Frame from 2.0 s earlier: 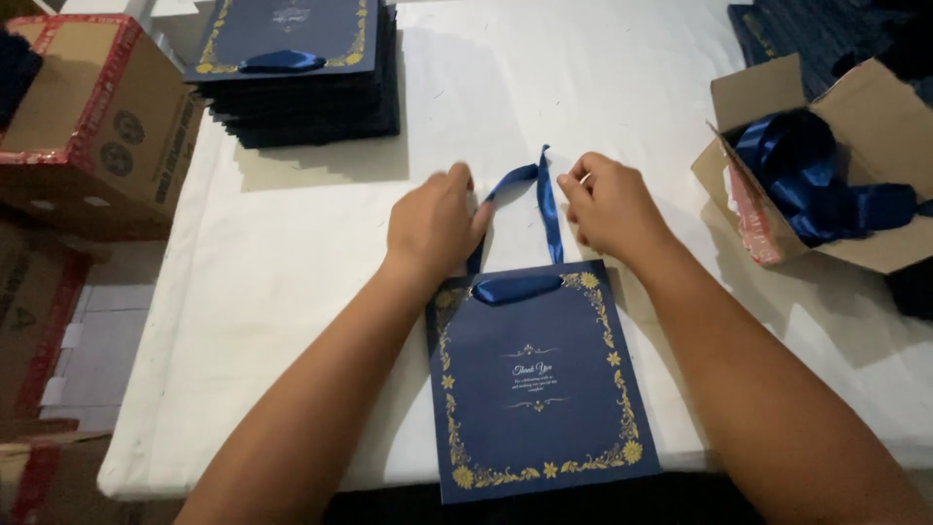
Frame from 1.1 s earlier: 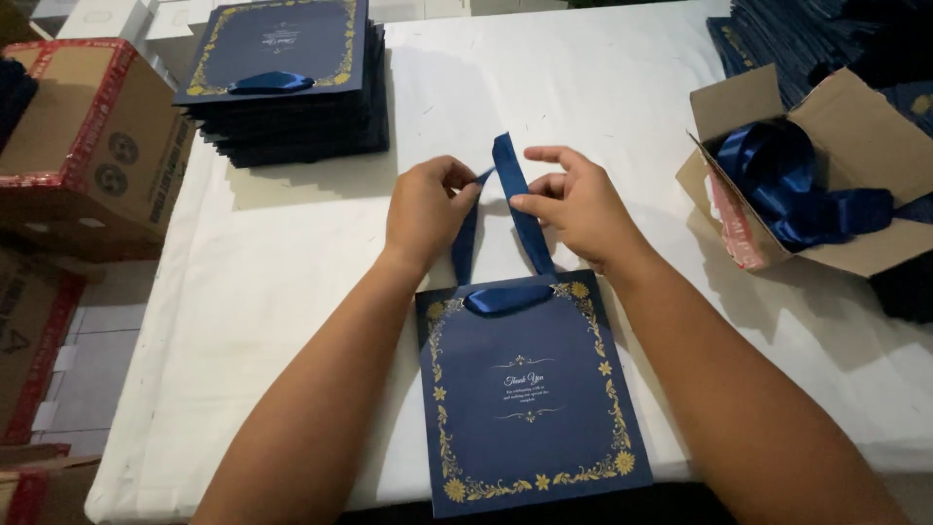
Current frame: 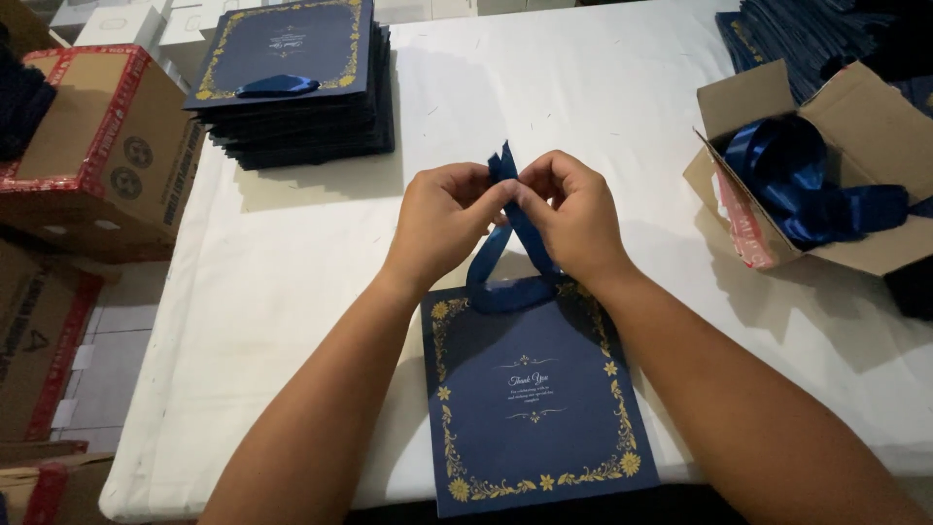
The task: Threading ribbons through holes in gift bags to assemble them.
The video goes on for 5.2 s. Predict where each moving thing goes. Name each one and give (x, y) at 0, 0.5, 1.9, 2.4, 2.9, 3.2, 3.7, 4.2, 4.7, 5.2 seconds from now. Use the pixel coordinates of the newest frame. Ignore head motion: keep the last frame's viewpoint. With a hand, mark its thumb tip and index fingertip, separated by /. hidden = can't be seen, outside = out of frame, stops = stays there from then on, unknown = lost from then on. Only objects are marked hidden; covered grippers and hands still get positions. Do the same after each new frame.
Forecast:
navy gift bag with gold floral border: (535, 391) (535, 391) (535, 391) (535, 391) (510, 350) (507, 341) (515, 318) (515, 303) (520, 288) (506, 306)
blue satin ribbon: (509, 230) (506, 229) (515, 240) (508, 237) (498, 212) (480, 199) (491, 185) (492, 189) (503, 204) (492, 204)
left hand: (503, 189)/(508, 182) (488, 175)/(500, 167) (503, 208)/(510, 189) (504, 181)/(517, 174) (472, 151)/(487, 149) (451, 146)/(468, 142) (480, 156)/(474, 131) (467, 157)/(415, 80) (484, 187)/(445, 93) (478, 216)/(466, 98)
right hand: (512, 186)/(519, 189) (508, 186)/(501, 183) (501, 209)/(499, 216) (499, 208)/(497, 211) (487, 228)/(502, 187) (491, 216)/(494, 211) (508, 198)/(512, 203) (491, 176)/(518, 200) (491, 174)/(481, 163) (490, 213)/(497, 229)

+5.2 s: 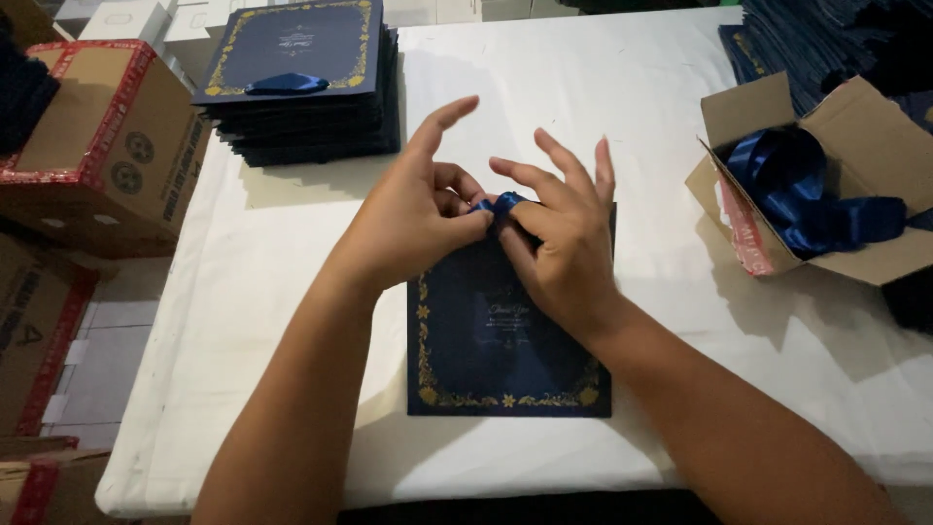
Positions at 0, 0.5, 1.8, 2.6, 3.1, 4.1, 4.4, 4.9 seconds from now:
navy gift bag with gold floral border: (510, 309) (506, 316) (511, 312) (520, 308) (520, 313) (515, 325) stops
blue satin ribbon: (500, 207) (501, 191) (516, 199) (525, 194) (514, 187) (525, 190) (530, 199) (534, 204)
left hand: (485, 218)/(477, 102) (508, 185)/(459, 58) (510, 187)/(480, 72) (526, 180)/(523, 168) (496, 168)/(500, 168) (525, 214)/(514, 130) (511, 216)/(520, 160) (521, 218)/(533, 209)
right hand: (498, 215)/(504, 232) (515, 195)/(522, 215) (514, 192)/(510, 177) (537, 179)/(532, 177) (526, 193)/(527, 181) (531, 187)/(531, 184) (513, 211)/(525, 176) (519, 211)/(530, 199)

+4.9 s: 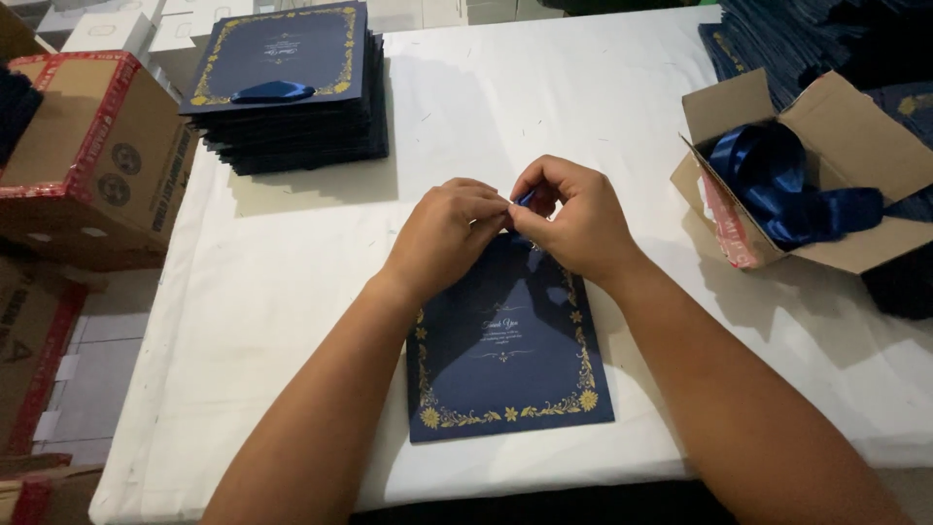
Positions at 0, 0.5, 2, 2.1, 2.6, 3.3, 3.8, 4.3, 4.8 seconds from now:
navy gift bag with gold floral border: (504, 330) (503, 329) (503, 330) (503, 332) (505, 332) (580, 328) (627, 405) (618, 432) (539, 367)
blue satin ribbon: (520, 204) (512, 205) (516, 207) (518, 204) (515, 198) (607, 278) (609, 477) (608, 465) hidden
left hand: (508, 218)/(520, 209) (503, 217)/(513, 209) (507, 212)/(511, 221) (506, 211)/(511, 220) (513, 212)/(508, 192) (509, 395)/(511, 371) outside (529, 517)/(534, 481) (453, 322)/(420, 228)
right hand: (506, 212)/(516, 199) (518, 200)/(524, 192) (529, 200)/(532, 188) (523, 206)/(532, 173) (526, 177)/(525, 172) (658, 178)/(765, 141) outside/(581, 405) (686, 447)/(695, 403) (780, 395)/(900, 232)

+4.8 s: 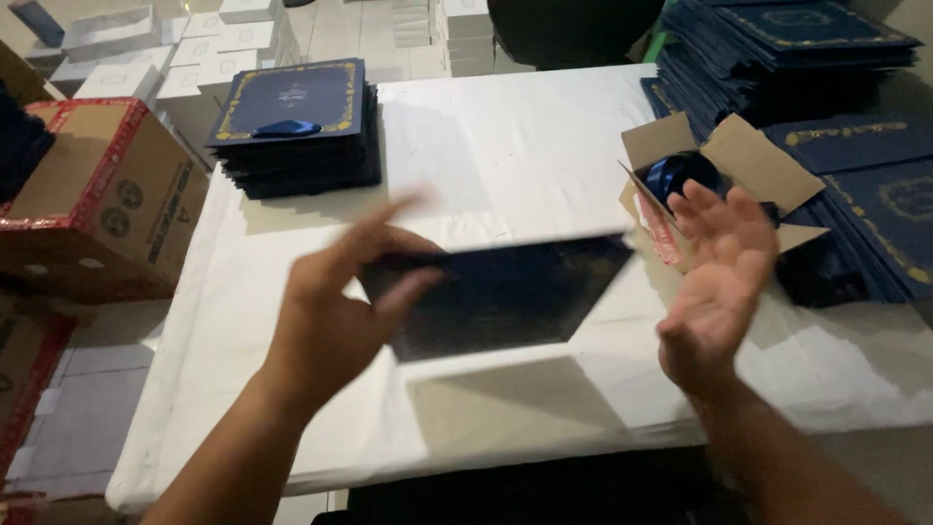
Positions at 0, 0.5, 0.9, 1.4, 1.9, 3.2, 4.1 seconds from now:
navy gift bag with gold floral border: (496, 296) (518, 248) (511, 295) (506, 309) (504, 306) stops
blue satin ribbon: hidden hidden hidden (696, 188) (762, 81) (566, 260) (558, 266)
left hand: (436, 279)/(412, 203) (384, 210)/(356, 158) (516, 276)/(498, 224) (509, 290)/(507, 230) (507, 289)/(504, 230) (439, 207)/(453, 207) (495, 254)/(486, 251)
right hand: (667, 319)/(733, 204) (561, 302)/(536, 259) (512, 375)/(498, 283) (693, 174)/(690, 163) (832, 45)/(815, 57) (694, 315)/(703, 318) (516, 262)/(508, 221)

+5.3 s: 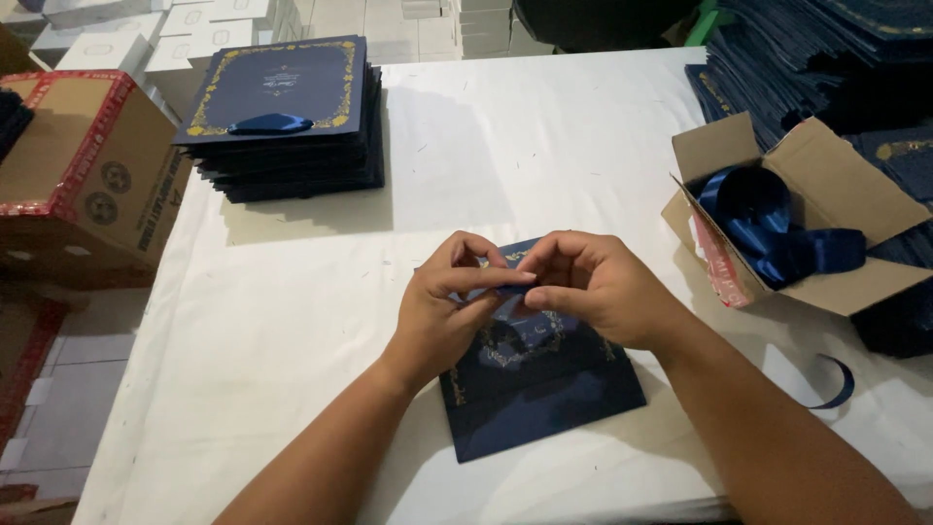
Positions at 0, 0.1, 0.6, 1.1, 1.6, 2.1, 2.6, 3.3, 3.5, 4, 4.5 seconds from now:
blue satin ribbon: (513, 290) (509, 294) (513, 272) (512, 269) (518, 276) (674, 328) stops
left hand: (512, 289)/(530, 276) (509, 288)/(529, 274) (506, 273)/(510, 258) (492, 256)/(501, 260) (502, 278)/(507, 265) (504, 280)/(509, 268) (502, 282)/(510, 270) stops

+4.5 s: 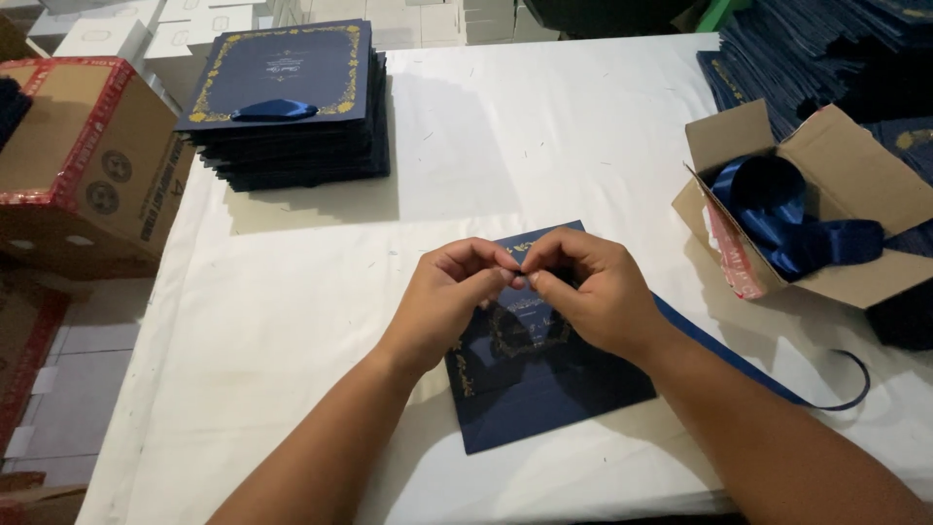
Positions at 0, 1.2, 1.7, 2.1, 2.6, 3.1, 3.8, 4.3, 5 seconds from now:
navy gift bag with gold floral border: (539, 335) (539, 335) (539, 335) (539, 335) (536, 333) (532, 342) (534, 367) (537, 368) (540, 378)
blue satin ribbon: (682, 322) (684, 319) (682, 321) (683, 323) (876, 397) (708, 315) (851, 397) (848, 396) (554, 277)
left hand: (512, 274)/(522, 266) (503, 278)/(513, 283) (508, 276)/(516, 287) (508, 267)/(520, 285) (524, 248)/(518, 230) (535, 260)/(523, 235) (519, 261)/(539, 260) (526, 271)/(537, 264) (516, 257)/(529, 238)
right hand: (532, 276)/(517, 273) (528, 276)/(518, 277) (528, 273)/(523, 275) (523, 270)/(520, 274) (553, 243)/(562, 245) (558, 247)/(567, 253) (543, 262)/(552, 270) (539, 268)/(546, 272) (538, 292)/(543, 249)

